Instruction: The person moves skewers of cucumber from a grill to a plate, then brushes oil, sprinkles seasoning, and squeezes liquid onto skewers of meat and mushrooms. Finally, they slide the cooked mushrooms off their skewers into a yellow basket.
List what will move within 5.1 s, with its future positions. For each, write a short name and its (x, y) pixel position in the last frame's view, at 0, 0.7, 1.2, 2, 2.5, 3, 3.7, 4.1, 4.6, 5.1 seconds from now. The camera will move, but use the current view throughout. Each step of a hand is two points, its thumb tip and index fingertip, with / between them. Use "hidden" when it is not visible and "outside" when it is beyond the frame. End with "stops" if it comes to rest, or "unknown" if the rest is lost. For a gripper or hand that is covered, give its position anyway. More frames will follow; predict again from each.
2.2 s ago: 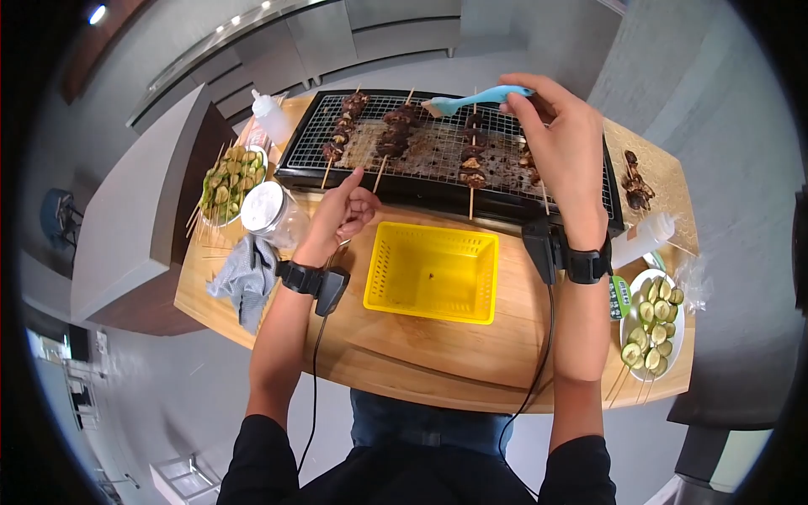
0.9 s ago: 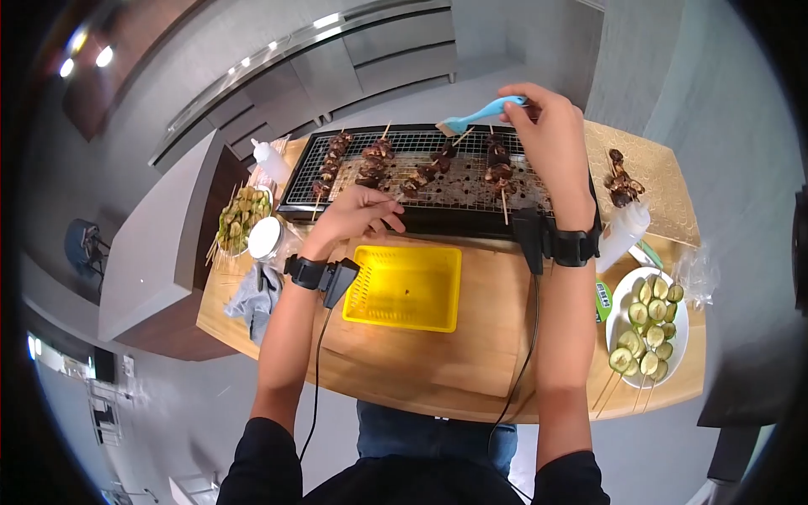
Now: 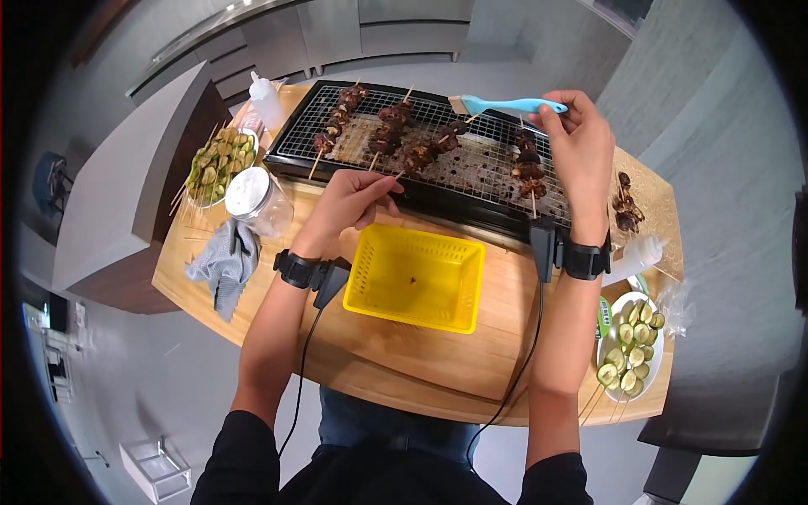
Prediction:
light blue basting brush: (508, 105) (516, 120) (510, 115) (497, 121) (495, 107) (505, 107) (498, 111) (493, 111) (494, 108) (501, 118)
grilled mushroom skewer: (434, 146) (438, 145) (440, 144) (440, 146) (433, 136) (434, 129) (438, 129) (440, 129) stops
right hand: (547, 105)/(548, 100) (553, 113)/(549, 108) (540, 114)/(536, 104) (534, 115)/(529, 103) (538, 106)/(531, 95) (546, 106)/(539, 94) (540, 107)/(533, 96) (536, 106)/(528, 93) (541, 103)/(534, 92) (543, 108)/(535, 99)

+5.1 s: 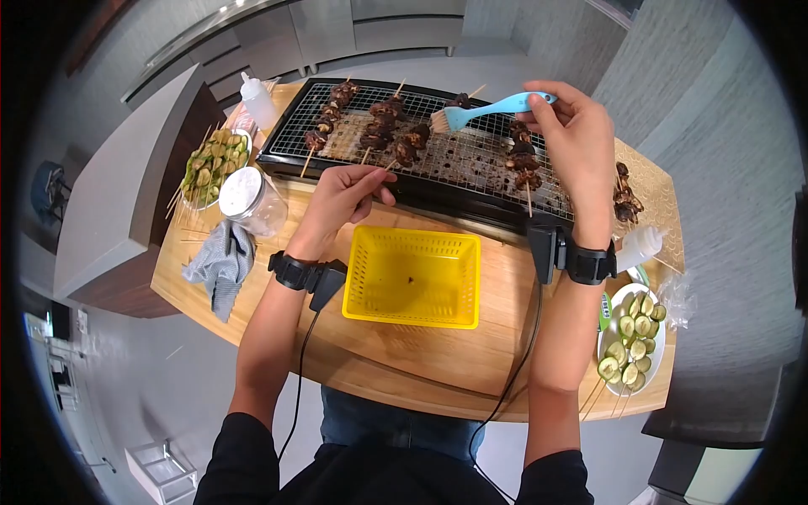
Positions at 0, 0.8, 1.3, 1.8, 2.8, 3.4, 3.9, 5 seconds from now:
light blue basting brush: (491, 109) (479, 111) (474, 106) (485, 120) (464, 113) (470, 115) (470, 116) (446, 127)
right hand: (534, 97)/(526, 88) (522, 100)/(516, 91) (526, 95)/(518, 84) (529, 103)/(522, 94) (514, 99)/(507, 89) (518, 102)/(510, 90) (515, 102)/(508, 90) (495, 107)/(486, 95)

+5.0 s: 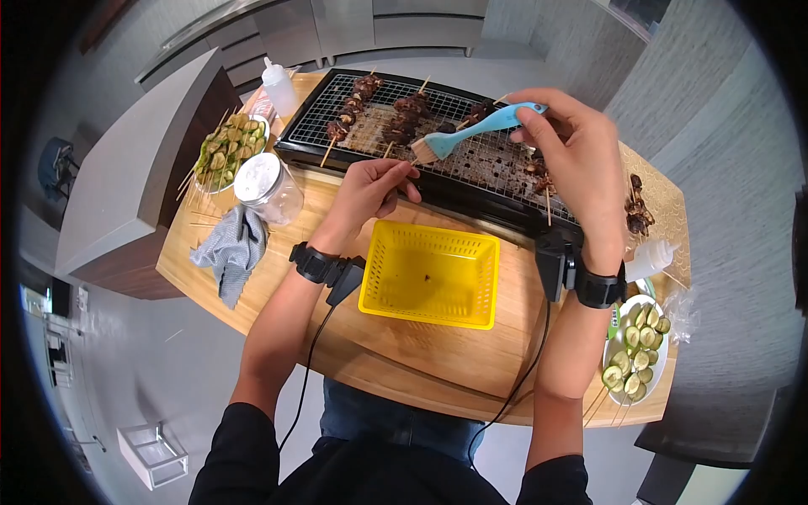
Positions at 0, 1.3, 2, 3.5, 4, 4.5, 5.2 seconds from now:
light blue basting brush: (477, 128) (486, 127) (492, 113) (499, 116) (509, 110) (512, 120) (520, 103)
right hand: (528, 112)/(518, 99) (536, 110)/(527, 97) (539, 103)/(532, 88) (546, 107)/(538, 95) (554, 103)/(548, 90) (556, 109)/(550, 97) (565, 98)/(559, 87)

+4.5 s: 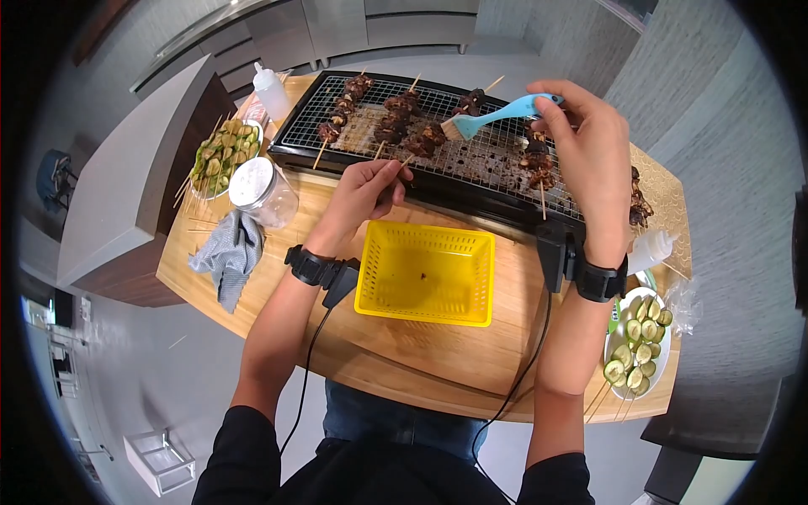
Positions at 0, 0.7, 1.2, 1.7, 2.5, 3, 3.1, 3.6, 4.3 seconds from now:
light blue basting brush: (500, 114) (508, 96) (519, 109) (506, 93) (525, 86) (533, 93) (535, 91) (523, 96) (511, 103)
right hand: (545, 101)/(538, 89) (554, 90)/(548, 78) (561, 98)/(555, 88) (552, 91)/(544, 78) (570, 88)/(564, 77) (577, 93)/(571, 83) (577, 92)/(572, 82) (562, 93)/(557, 82) (556, 95)/(550, 85)

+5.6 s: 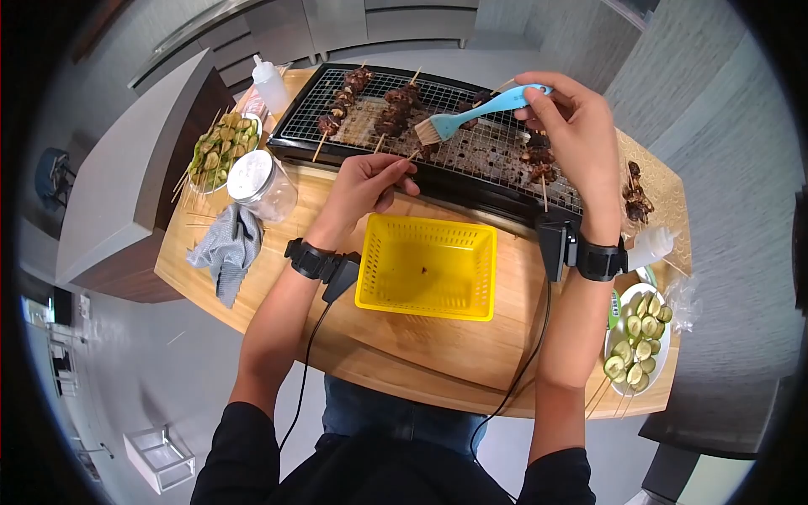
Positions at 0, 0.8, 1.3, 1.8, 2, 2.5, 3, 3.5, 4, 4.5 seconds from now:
light blue basting brush: (481, 110) (478, 113) (497, 105) (533, 81) (528, 91) (492, 106) (487, 112) (545, 85) (493, 112) (545, 85)
right hand: (531, 93)/(521, 80) (530, 93)/(519, 80) (547, 88)/(539, 76) (572, 83)/(567, 71) (563, 87)/(559, 75) (528, 97)/(525, 85) (535, 93)/(526, 83) (587, 85)/(582, 74) (544, 92)/(532, 80) (590, 85)/(584, 74)

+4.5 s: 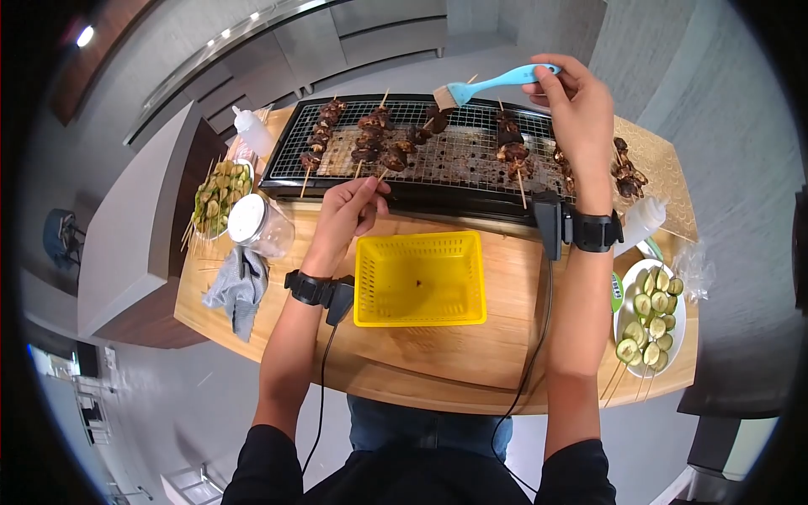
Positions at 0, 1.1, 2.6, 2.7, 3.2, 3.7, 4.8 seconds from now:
light blue basting brush: (495, 82) (502, 74) (524, 73) (524, 81) (555, 65) (579, 68) (484, 115)
grilled mushroom skewer: (511, 144) (511, 144) (511, 144) (511, 144) (511, 144) (511, 148) (454, 129)
left hand: (371, 179)/(386, 194) (373, 179)/(387, 196) (430, 182)/(425, 204) (430, 183)/(424, 206) (466, 180)/(448, 200) (526, 192)/(526, 201) (404, 189)/(420, 192)
right hand: (539, 70)/(531, 61) (551, 65)/(544, 54) (572, 64)/(565, 53) (572, 67)/(564, 56) (604, 66)/(597, 56) (629, 73)/(619, 63) (538, 80)/(525, 76)

